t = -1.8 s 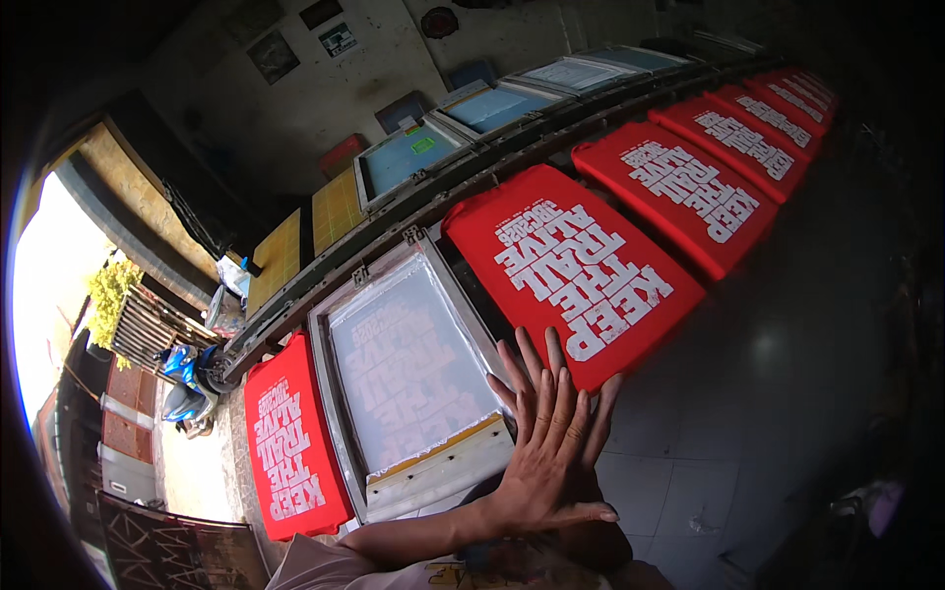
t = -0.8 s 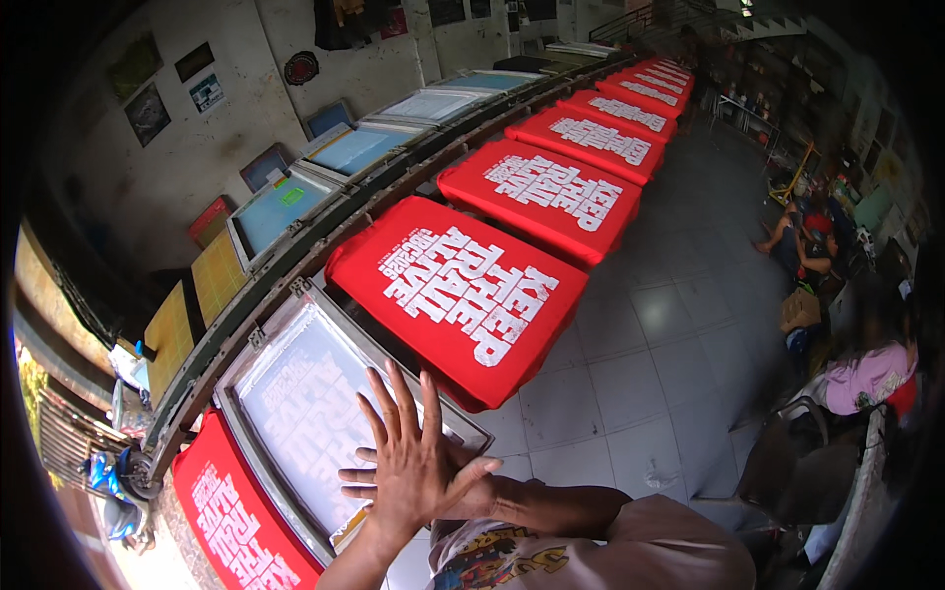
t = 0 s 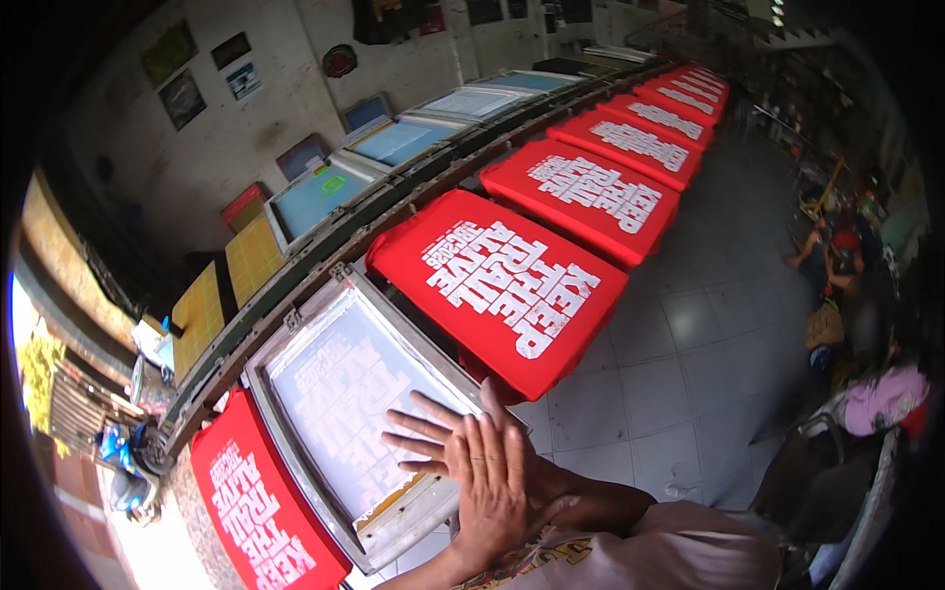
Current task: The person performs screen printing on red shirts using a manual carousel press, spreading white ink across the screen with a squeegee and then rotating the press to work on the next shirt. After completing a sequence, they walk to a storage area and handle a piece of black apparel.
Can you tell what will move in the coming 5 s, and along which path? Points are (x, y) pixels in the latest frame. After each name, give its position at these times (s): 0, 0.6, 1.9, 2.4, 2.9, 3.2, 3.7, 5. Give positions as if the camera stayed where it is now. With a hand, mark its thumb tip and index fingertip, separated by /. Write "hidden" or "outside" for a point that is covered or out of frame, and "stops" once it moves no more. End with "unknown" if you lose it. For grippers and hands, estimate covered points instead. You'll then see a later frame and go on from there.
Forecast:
squeegee with pale handle and yellow blade: (409, 510) (409, 510) (425, 502) (404, 489) (408, 487) (388, 456) (403, 462) (490, 499)
left hand: (576, 502)/(505, 426) (464, 494)/(359, 467) (306, 564)/(302, 530) (367, 517)/(333, 489) (367, 525)/(360, 518) (371, 504)/(351, 496) (373, 505)/(351, 496) (639, 500)/(640, 496)
right hand: (486, 379)/(410, 393) (380, 452)/(345, 490) (494, 491)/(474, 466) (461, 450)/(445, 442) (459, 456)/(450, 445) (434, 394)/(421, 397) (495, 370)/(502, 388) (718, 489)/(700, 505)

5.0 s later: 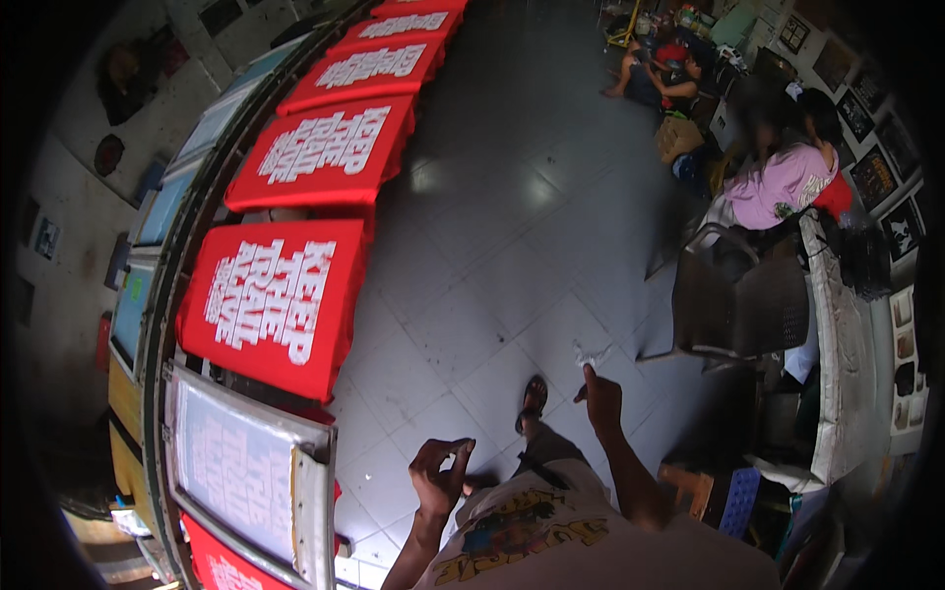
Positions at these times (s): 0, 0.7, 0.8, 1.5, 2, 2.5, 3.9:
left hand: (468, 445)/(465, 441) (503, 208)/(501, 214) (506, 175)/(502, 184) (513, 100)/(508, 110) (493, 105)/(484, 109) (516, 32)/(513, 38) outside
right hand: (587, 371)/(580, 392) (592, 197)/(600, 210) (591, 171)/(602, 190) (604, 82)/(600, 88) (587, 35)/(585, 43) (597, 37)/(595, 40) outside

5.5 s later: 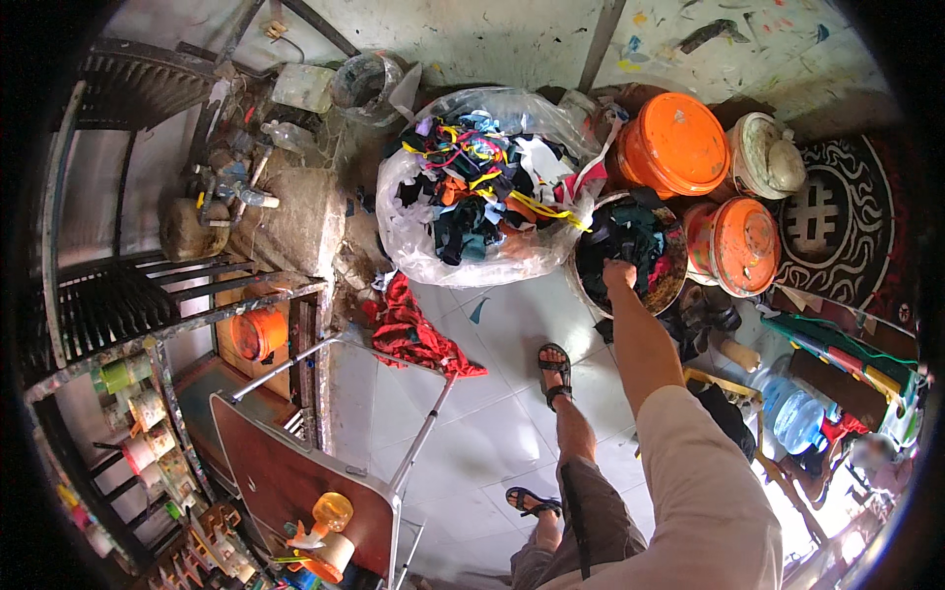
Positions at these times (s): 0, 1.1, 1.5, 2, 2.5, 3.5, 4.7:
black fabric scrap: (620, 248) hidden outside outside outside outside (837, 560)
left hand: (487, 558)/(494, 556) outside outside outside outside outside (847, 549)/(847, 548)

